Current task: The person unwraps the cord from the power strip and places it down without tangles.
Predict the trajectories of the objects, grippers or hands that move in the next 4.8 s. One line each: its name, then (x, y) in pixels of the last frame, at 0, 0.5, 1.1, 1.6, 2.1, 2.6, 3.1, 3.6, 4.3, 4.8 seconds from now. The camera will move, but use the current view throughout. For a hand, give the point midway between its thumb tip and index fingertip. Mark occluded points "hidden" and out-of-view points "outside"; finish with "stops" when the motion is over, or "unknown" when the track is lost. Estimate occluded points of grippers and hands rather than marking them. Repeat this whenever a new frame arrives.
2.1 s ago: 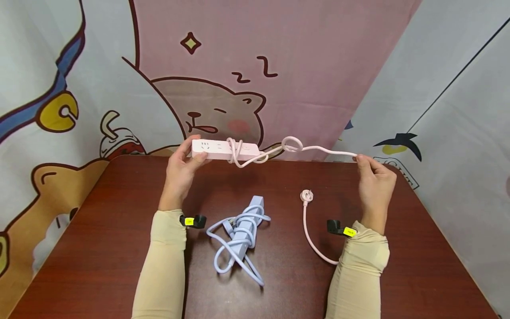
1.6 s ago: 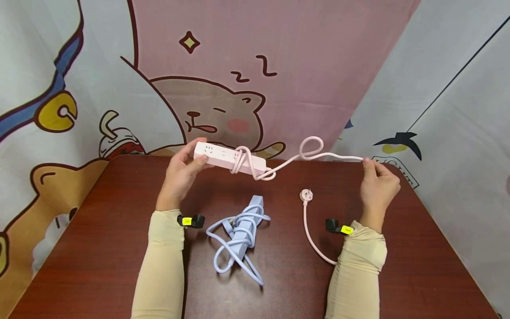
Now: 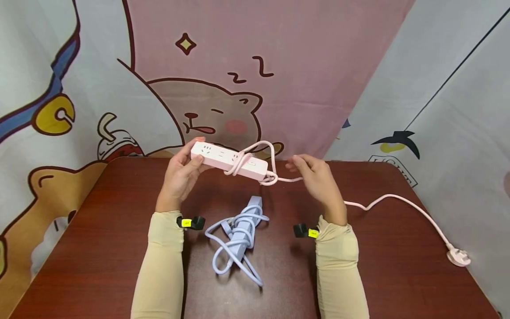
pink power strip with cord: (229, 160) (231, 161) (224, 157) (223, 156) (220, 152) (218, 148) (219, 147) (220, 148) (222, 151) (222, 160)
left hand: (210, 146) (211, 147) (204, 143) (200, 142) (198, 140) (196, 139) (198, 139) (200, 140) (204, 143) (203, 146)
right hand: (297, 159) (276, 153) (277, 160) (272, 163) (270, 167) (268, 170) (266, 171) (264, 173) (273, 160) (285, 155)

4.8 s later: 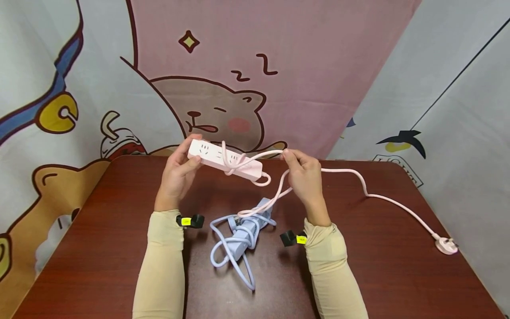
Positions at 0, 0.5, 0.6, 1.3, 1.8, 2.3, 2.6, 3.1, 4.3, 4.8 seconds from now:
pink power strip with cord: (226, 159) (225, 167) (223, 168) (222, 162) (218, 149) (211, 139) (212, 139) (215, 141) (210, 154) (211, 158)
left hand: (206, 145) (205, 144) (205, 144) (199, 139) (193, 135) (186, 133) (187, 133) (192, 134) (183, 131) (186, 133)
right hand: (289, 154) (293, 152) (294, 151) (291, 155) (286, 163) (283, 171) (282, 169) (291, 159) (304, 149) (302, 151)

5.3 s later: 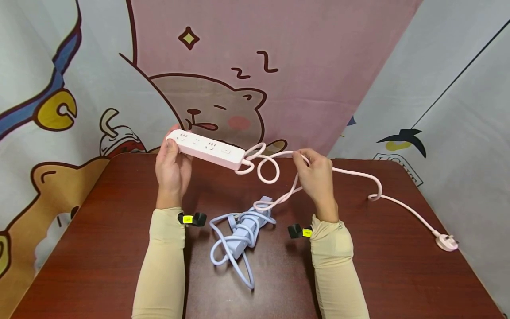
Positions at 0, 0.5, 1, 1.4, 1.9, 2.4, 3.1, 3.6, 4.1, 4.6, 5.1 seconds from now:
pink power strip with cord: (206, 150) (195, 144) (191, 142) (177, 143) (151, 156) (125, 176) (136, 188) (156, 193) (188, 210) (240, 194) (240, 194)
left hand: (178, 130) (168, 132) (163, 133) (148, 134) (125, 150) (101, 174) (118, 191) (143, 200) (170, 208) (192, 227) (235, 251)
right hand: (300, 154) (297, 161) (295, 171) (299, 171) (312, 165) (321, 169) (336, 177) (325, 172) (318, 169) (291, 198) (275, 210)

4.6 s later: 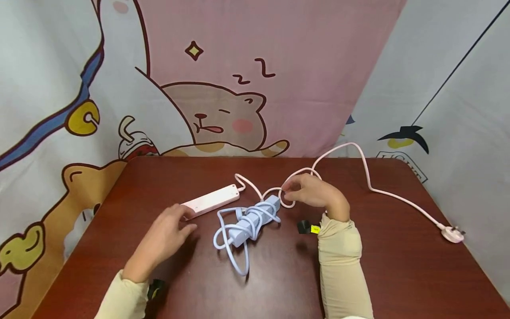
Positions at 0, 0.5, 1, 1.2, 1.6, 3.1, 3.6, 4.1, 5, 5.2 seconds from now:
light blue power strip with cord: (253, 222) (253, 221) (250, 214) (247, 195) (256, 173) (270, 166) (267, 157) (251, 149) (244, 144) (240, 146)
left hand: (199, 220) (238, 242) (228, 218) (219, 194) (231, 171) (251, 168) (242, 156) (226, 151) (217, 147) (214, 148)
right hand: (291, 194) (276, 205) (276, 201) (278, 185) (288, 159) (303, 155) (305, 145) (283, 167) (277, 170) (275, 168)

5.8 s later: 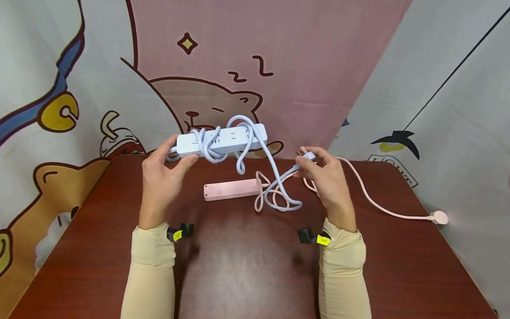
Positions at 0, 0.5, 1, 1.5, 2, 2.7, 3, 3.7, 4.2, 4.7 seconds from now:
light blue power strip with cord: (222, 142) (224, 143) (235, 149) (243, 154) (248, 158) (241, 155) (238, 153) (229, 147) (229, 148) (235, 157)
left hand: (193, 144) (196, 146) (206, 150) (216, 153) (221, 155) (214, 154) (210, 152) (202, 149) (203, 150) (209, 155)
right hand: (303, 155) (351, 169) (350, 179) (325, 149) (297, 151) (303, 150) (298, 155) (288, 175) (294, 168) (308, 156)

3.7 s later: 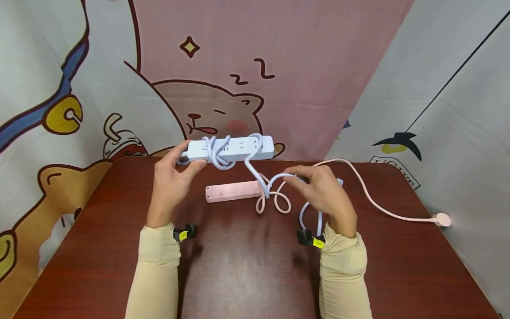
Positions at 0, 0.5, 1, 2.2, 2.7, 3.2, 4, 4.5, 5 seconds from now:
light blue power strip with cord: (230, 149) (231, 150) (237, 159) (243, 160) (250, 167) (243, 163) (231, 155) stops
left hand: (204, 151) (205, 152) (211, 157) (219, 157) (227, 163) (217, 159) (204, 155) stops
right hand: (290, 176) (296, 170) (309, 158) (307, 152) (293, 158) (294, 157) (286, 166) (284, 172) (279, 179)

